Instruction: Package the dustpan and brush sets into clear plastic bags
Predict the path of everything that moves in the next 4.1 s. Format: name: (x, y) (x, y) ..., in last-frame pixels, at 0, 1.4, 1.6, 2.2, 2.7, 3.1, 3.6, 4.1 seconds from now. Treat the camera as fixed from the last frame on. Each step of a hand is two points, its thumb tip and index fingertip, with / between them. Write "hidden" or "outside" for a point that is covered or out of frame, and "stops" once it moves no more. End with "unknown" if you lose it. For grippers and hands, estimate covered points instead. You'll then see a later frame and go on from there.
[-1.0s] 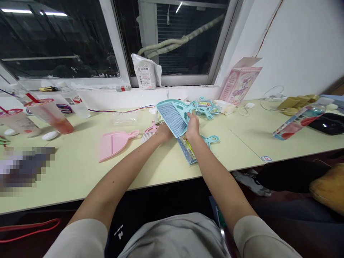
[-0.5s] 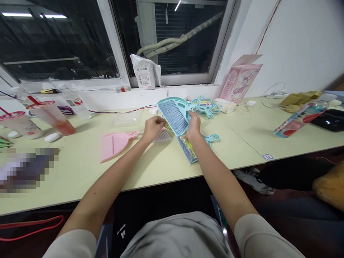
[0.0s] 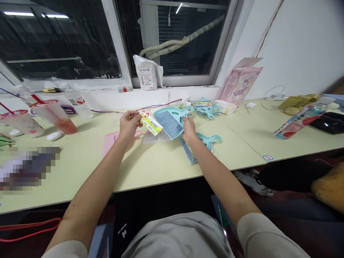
blue dustpan and brush set: (173, 120) (166, 126) (166, 125) (165, 127) (164, 127) (161, 127) (159, 132) (159, 139)
yellow printed label card: (150, 123) (169, 134) (169, 133) (168, 133) (164, 129) (162, 130) (162, 134) (164, 141)
clear plastic bag: (129, 119) (129, 119) (129, 119) (129, 119) (129, 119) (129, 119) (139, 116) (146, 121)
left hand: (142, 116)/(139, 115) (166, 140)/(172, 136) (166, 139)/(172, 136) (169, 142)/(175, 137) (124, 116)/(128, 114) unknown
right hand: (180, 118)/(180, 115) (172, 123)/(173, 120) (172, 123)/(173, 120) unknown

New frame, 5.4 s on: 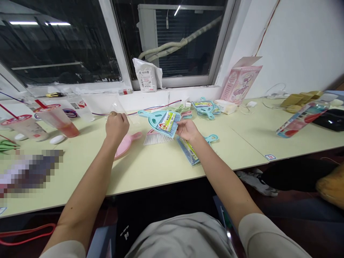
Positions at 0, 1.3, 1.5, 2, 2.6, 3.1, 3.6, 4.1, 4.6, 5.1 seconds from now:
blue dustpan and brush set: (162, 121) (159, 130) (159, 130) (162, 128) (159, 132) (158, 130) (156, 131) (156, 129) (157, 126) (158, 126)
yellow printed label card: (168, 121) (164, 129) (163, 129) (166, 126) (161, 131) (162, 129) (161, 131) (162, 129) (163, 126) (164, 126)
clear plastic bag: (117, 110) (127, 127) (127, 128) (131, 126) (140, 133) (145, 129) (149, 131) (151, 129) (153, 127) (154, 127)
left hand: (124, 116)/(126, 119) (146, 127)/(147, 126) (147, 128)/(149, 127) (147, 128)/(148, 126) (151, 128)/(153, 128) (130, 119)/(128, 119) (141, 127)/(140, 126) stops
right hand: (176, 124)/(173, 119) (173, 129)/(169, 123) (172, 128)/(169, 123) (174, 126)/(171, 121) (168, 132)/(165, 125) (170, 131)/(167, 123) (170, 131)/(167, 125) (170, 129)/(168, 123) (172, 127)/(171, 124) (168, 128)/(168, 125)

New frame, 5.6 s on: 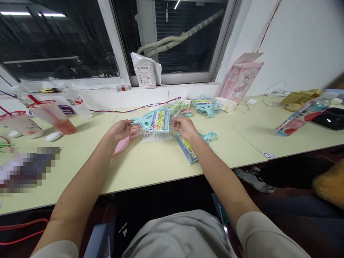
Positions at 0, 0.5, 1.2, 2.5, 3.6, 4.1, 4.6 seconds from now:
blue dustpan and brush set: (153, 121) (153, 122) (148, 133) (156, 152) (154, 152) (153, 155) (153, 155)
yellow printed label card: (159, 120) (159, 122) (155, 133) (161, 145) (158, 145) (158, 147) (159, 148)
clear plastic bag: (152, 123) (151, 123) (149, 133) (157, 151) (155, 151) (154, 154) (153, 154)
left hand: (133, 123)/(138, 121) (133, 123)/(136, 120) (127, 136)/(132, 132) (154, 136)/(161, 132) (147, 136)/(152, 138) (149, 142)/(154, 143) (155, 144)/(155, 144)
right hand: (174, 119)/(175, 119) (174, 117)/(174, 118) (170, 127)/(171, 125) (163, 132)/(159, 132) (165, 143)/(162, 139) (162, 147)/(162, 147) (164, 147)/(163, 147)

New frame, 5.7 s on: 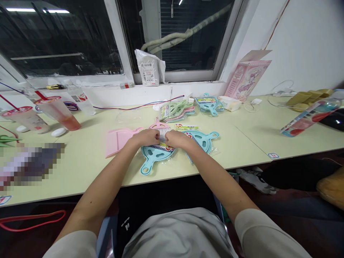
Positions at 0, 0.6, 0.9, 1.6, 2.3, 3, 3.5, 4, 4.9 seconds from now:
blue dustpan and brush set: (156, 152) (156, 152) (155, 152) (155, 152) (156, 153) (156, 153) (156, 155) (156, 153) (181, 151)
yellow printed label card: (162, 146) (161, 146) (160, 145) (159, 144) (159, 146) (159, 146) (161, 147) (160, 147) (170, 149)
clear plastic bag: (156, 152) (157, 152) (156, 151) (156, 151) (156, 153) (156, 152) (157, 154) (156, 153) (181, 152)
left hand: (158, 143)/(157, 141) (159, 143)/(156, 141) (154, 135)/(153, 136) (147, 139)/(144, 137) (142, 141)/(145, 139) (143, 139)/(145, 138) (158, 143)/(159, 143) (157, 144)/(155, 144) (164, 136)/(162, 139)
right hand: (168, 142)/(168, 142) (171, 143)/(171, 144) (172, 144)/(171, 143) (173, 145)/(172, 143) (174, 144)/(172, 143) (173, 143)/(172, 143) (172, 140)/(170, 139) unknown

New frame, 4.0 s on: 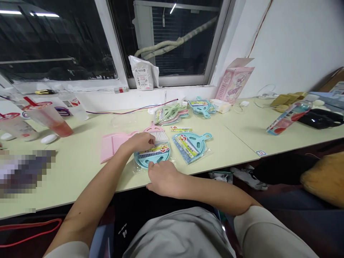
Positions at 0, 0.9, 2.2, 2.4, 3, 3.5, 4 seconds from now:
blue dustpan and brush set: (153, 156) (177, 153) (191, 142) (196, 140) (197, 138) (198, 136) (198, 136)
yellow printed label card: (156, 150) (166, 151) (182, 143) (188, 140) (189, 139) (188, 132) (188, 132)
clear plastic bag: (153, 156) (177, 154) (191, 143) (196, 141) (197, 140) (198, 137) (198, 137)
yellow printed label card: (181, 129) (181, 129) (181, 129) (181, 129) (181, 129) (177, 127) (155, 132)
left hand: (153, 147)/(152, 147) (160, 138)/(158, 142) (170, 149)/(176, 148) (170, 148)/(175, 148) (168, 135)/(171, 135) (172, 129)/(172, 130) (143, 132)/(145, 133)

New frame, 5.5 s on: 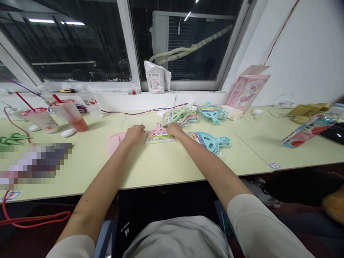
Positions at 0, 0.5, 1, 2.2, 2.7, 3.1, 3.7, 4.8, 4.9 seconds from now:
yellow printed label card: (161, 137) (162, 140) (170, 149) (173, 140) (157, 148) (156, 152) (158, 154) (157, 156) (156, 157)
pink hand brush: (160, 133) (160, 135) (167, 144) (170, 136) (156, 143) (155, 147) (156, 148) stops
pink dustpan: (116, 143) (125, 151) (137, 148) (141, 149) (153, 150) (155, 151) (156, 151) (155, 153) (154, 153)
left hand: (144, 130)/(145, 129) (134, 133)/(134, 136) (134, 135)/(132, 134) (139, 135)/(137, 137) (150, 129)/(149, 135) (154, 133)/(151, 136) (154, 133)/(151, 136) (154, 137)/(152, 138) (154, 138)/(152, 138)
right hand: (167, 132)/(169, 129) (168, 132)/(168, 129) (170, 141)/(171, 139) (172, 133)/(172, 134) (161, 136)/(160, 138) (158, 140)/(158, 139) (159, 141)/(161, 141) stops

